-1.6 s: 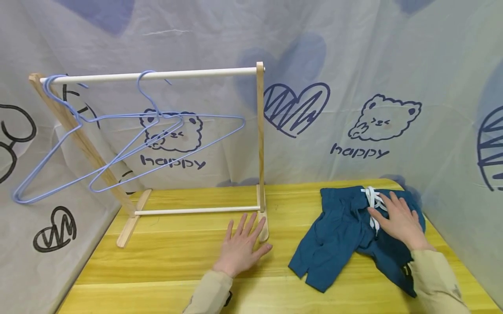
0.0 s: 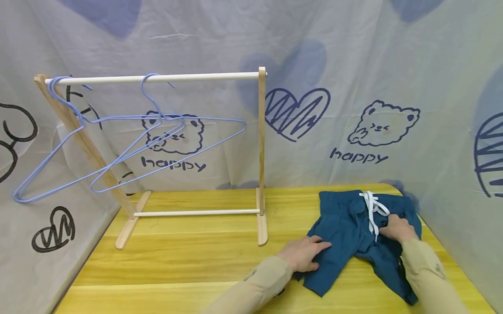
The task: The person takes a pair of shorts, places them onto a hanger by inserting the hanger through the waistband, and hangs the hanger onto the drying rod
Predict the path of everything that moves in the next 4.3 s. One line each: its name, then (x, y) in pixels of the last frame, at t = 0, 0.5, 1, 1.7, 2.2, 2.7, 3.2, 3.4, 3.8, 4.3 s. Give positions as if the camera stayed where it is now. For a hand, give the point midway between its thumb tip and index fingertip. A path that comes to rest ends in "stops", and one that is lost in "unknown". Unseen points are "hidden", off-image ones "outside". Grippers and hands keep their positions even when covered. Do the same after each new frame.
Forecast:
dark teal shorts with white drawstring: (362, 232) (352, 237) (338, 237) (295, 262) (296, 261) (296, 262) (295, 249) (290, 230) (273, 197) (262, 231)
left hand: (320, 251) (307, 247) (282, 218) (229, 232) (262, 224) (262, 223) (249, 199) (235, 183) (207, 163) (231, 204)
right hand: (379, 224) (369, 226) (357, 210) (320, 248) (344, 221) (343, 229) (343, 198) (344, 173) (337, 147) (308, 184)

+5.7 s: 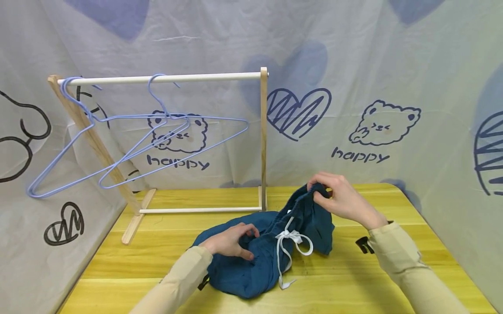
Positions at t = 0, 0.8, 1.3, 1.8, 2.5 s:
dark teal shorts with white drawstring: (269, 245) (269, 245) (272, 237) (270, 223) (274, 192)
left hand: (254, 242) (250, 245) (242, 234) (229, 209) (212, 152)
right hand: (307, 190) (311, 188) (320, 184) (325, 184) (329, 151)

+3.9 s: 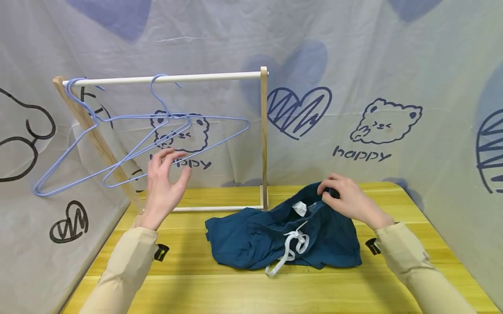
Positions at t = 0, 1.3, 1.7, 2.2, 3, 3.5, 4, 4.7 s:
light blue wire hanger: (174, 141) (174, 141) (174, 141) (176, 138) (172, 131) (168, 171) (211, 200) (240, 206)
left hand: (189, 163) (139, 155) (138, 158) (134, 153) (128, 147) (122, 187) (162, 202) (188, 203)

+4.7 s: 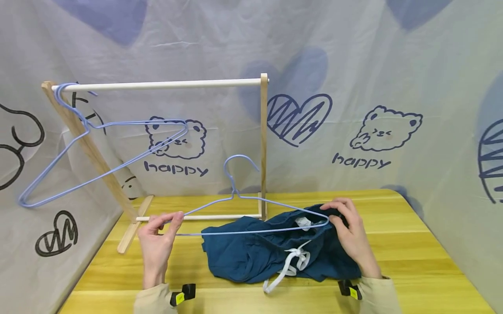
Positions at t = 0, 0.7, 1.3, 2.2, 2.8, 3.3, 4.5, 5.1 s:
light blue wire hanger: (238, 215) (243, 213) (265, 216) (284, 221) (292, 225) (297, 230) (309, 224) (310, 224)
left hand: (184, 212) (189, 212) (208, 212) (229, 214) (239, 215) (241, 214) (257, 244) (241, 252)
right hand: (321, 208) (321, 208) (317, 209) (308, 206) (304, 208) (303, 213) (316, 208) (317, 207)

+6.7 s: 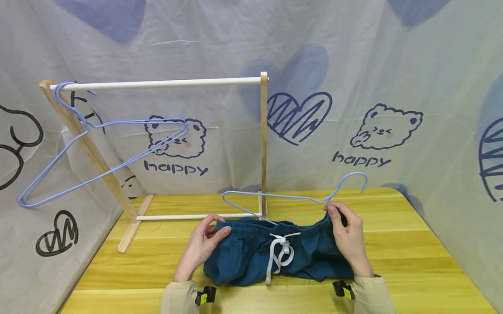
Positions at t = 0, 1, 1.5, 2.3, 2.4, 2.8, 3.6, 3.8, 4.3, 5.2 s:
light blue wire hanger: (313, 222) (310, 226) (308, 229) (305, 233) (306, 233) (302, 235) (291, 237) (288, 236) (279, 230) (273, 222)
left hand: (229, 223) (220, 211) (224, 213) (229, 219) (230, 218) (237, 218) (252, 224) (249, 222) (239, 217) (229, 212)
right hand: (321, 205) (316, 209) (313, 213) (311, 216) (311, 217) (303, 219) (294, 218) (297, 216) (304, 212) (316, 207)

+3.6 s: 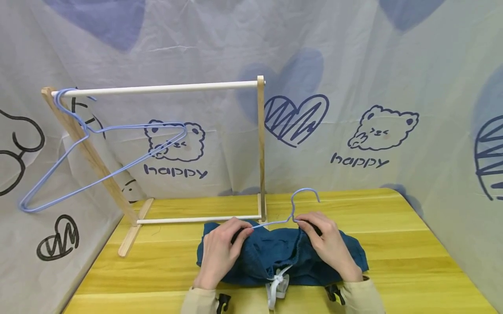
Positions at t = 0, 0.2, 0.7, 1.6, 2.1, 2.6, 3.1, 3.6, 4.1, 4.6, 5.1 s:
dark teal shorts with white drawstring: (280, 257) (279, 256) (277, 254) (277, 255) (278, 254) (276, 256) (271, 255) (256, 248) (242, 240) (227, 233) (193, 226)
light blue wire hanger: (290, 238) (287, 237) (278, 231) (272, 223) (274, 224) (270, 226) (261, 225) (244, 212) (231, 201) (215, 190) (180, 177)
left hand: (251, 225) (248, 223) (238, 218) (229, 214) (227, 215) (229, 216) (245, 208) (234, 195) (223, 185) (207, 175) (172, 161)
right hand: (293, 219) (296, 217) (302, 213) (314, 208) (316, 208) (312, 209) (305, 200) (277, 148) (252, 110) stops

